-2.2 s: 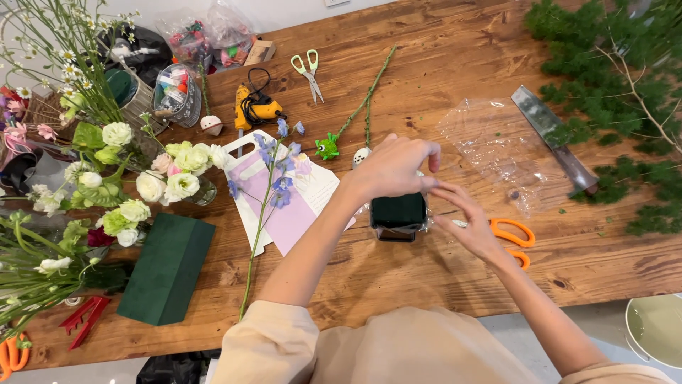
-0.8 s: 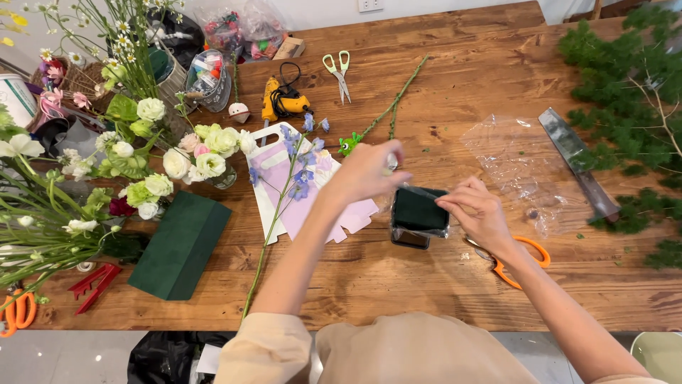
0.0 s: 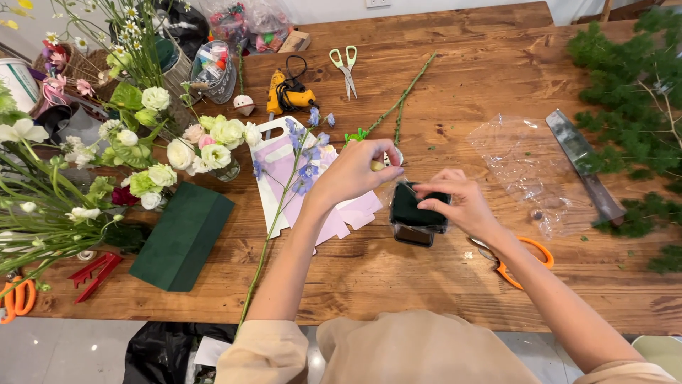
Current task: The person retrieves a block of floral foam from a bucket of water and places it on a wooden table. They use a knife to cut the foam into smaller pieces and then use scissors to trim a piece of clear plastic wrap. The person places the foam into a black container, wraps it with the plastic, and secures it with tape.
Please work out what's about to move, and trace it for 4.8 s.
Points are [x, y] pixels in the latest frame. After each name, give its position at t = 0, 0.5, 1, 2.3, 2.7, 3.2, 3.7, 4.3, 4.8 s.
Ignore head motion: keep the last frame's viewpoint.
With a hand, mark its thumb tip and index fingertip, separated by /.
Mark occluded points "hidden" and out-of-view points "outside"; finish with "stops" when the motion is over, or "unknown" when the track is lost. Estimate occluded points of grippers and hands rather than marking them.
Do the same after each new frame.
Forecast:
black vase with plastic-wrapped floral foam: [419, 214] [419, 214] [419, 214] [421, 213] [438, 205] [442, 203] stops
small roll of clear tape: [379, 164] [381, 164] [380, 168] [388, 233] [407, 231] [414, 238] [411, 246] stops
orange-handled floral scissors: [514, 258] [514, 258] [514, 258] [514, 258] [514, 258] [514, 258] [514, 258] [508, 258] [469, 267]
left hand: [398, 175]/[397, 169] [401, 174]/[399, 171] [398, 176]/[397, 173] [403, 216]/[397, 221] [414, 219]/[412, 218] [419, 220]/[416, 226] [422, 225]/[415, 228] [416, 233]/[421, 226] [416, 233]/[420, 230]
right hand: [419, 203]/[416, 186] [428, 196]/[423, 193] [421, 189]/[413, 177] [430, 229]/[404, 172] [436, 248]/[498, 183] [414, 218]/[457, 194] [421, 220]/[442, 194] [518, 281]/[510, 243] [450, 276]/[461, 259]

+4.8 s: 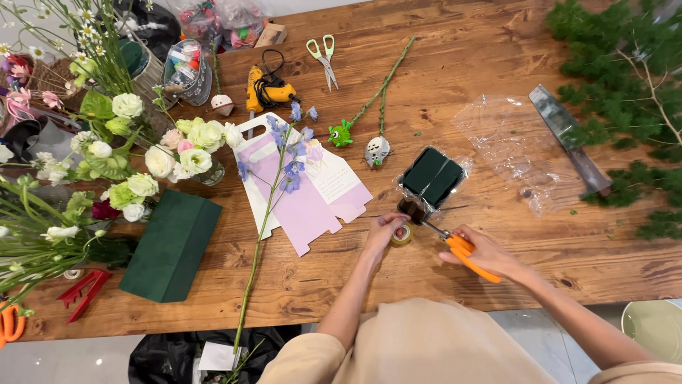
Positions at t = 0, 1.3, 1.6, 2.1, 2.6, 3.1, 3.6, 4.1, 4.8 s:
small roll of clear tape: [401, 234] [385, 237] [396, 207] [435, 187] [476, 136] hidden hidden hidden hidden
orange-handled floral scissors: [460, 249] [497, 251] stops
left hand: [406, 219]/[410, 215] [389, 222]/[397, 222] [399, 197]/[408, 195] [444, 179]/[454, 163] [504, 129]/[507, 99] [527, 152]/[529, 128] [522, 158]/[523, 140] [503, 144]/[505, 128] [426, 158]/[427, 153]
right hand: [443, 259]/[453, 240] [404, 203]/[417, 188] [460, 201]/[454, 177] [457, 177]/[457, 172] [493, 196]/[489, 200] [434, 211]/[437, 203] [444, 204]/[451, 193] [450, 188]/[452, 182] [453, 189]/[452, 179]

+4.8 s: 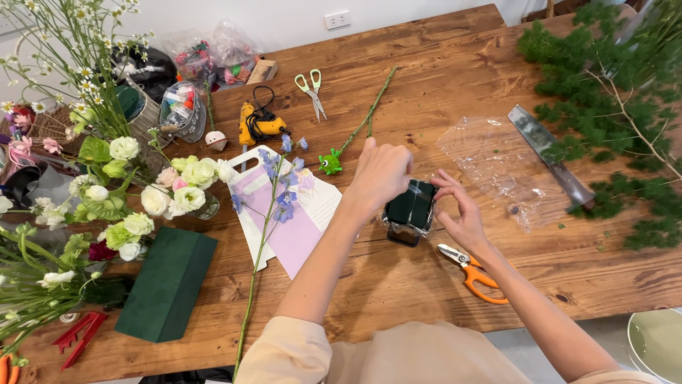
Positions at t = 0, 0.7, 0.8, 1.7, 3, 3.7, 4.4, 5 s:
black vase with plastic-wrapped floral foam: [409, 211] [409, 211] [409, 211] [409, 211] [413, 210] [419, 193] [417, 188] [441, 181]
small roll of clear tape: hidden [429, 170] [422, 170] [393, 178] [389, 223] [401, 231] [406, 219] [375, 208]
left hand: [408, 182]/[409, 177] [436, 179]/[434, 179] [431, 179]/[430, 180] [399, 163]/[401, 150] [392, 210]/[389, 208] [402, 222]/[400, 217] [406, 224]/[399, 219] [385, 212]/[379, 200]
right hand: [436, 210]/[434, 200] [430, 204]/[429, 200] [428, 206]/[434, 189] [412, 196]/[414, 180] [419, 240]/[401, 167] [392, 214]/[435, 183] [404, 206]/[422, 182] [442, 205]/[444, 174]

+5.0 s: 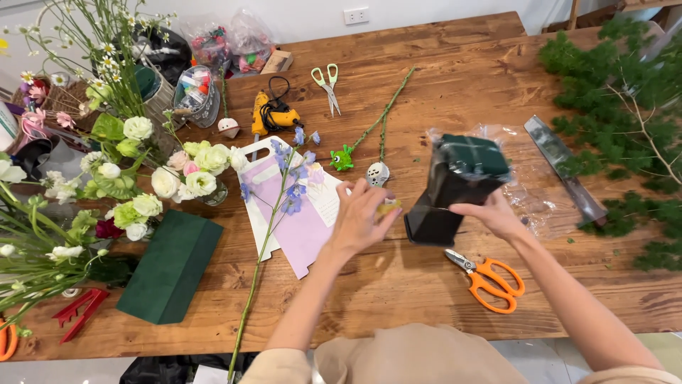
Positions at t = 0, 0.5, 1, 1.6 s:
black vase with plastic-wrapped floral foam: [456, 187] [496, 198] [502, 162] [462, 143]
small roll of clear tape: [388, 208] [434, 181] [439, 147] hidden
left hand: [398, 213]/[393, 200] [450, 186]/[440, 171] [439, 157]/[442, 134] [449, 166]/[448, 143]
right hand: [455, 211]/[459, 179] [503, 227]/[487, 189] [505, 204]/[499, 162] [451, 168]/[483, 130]

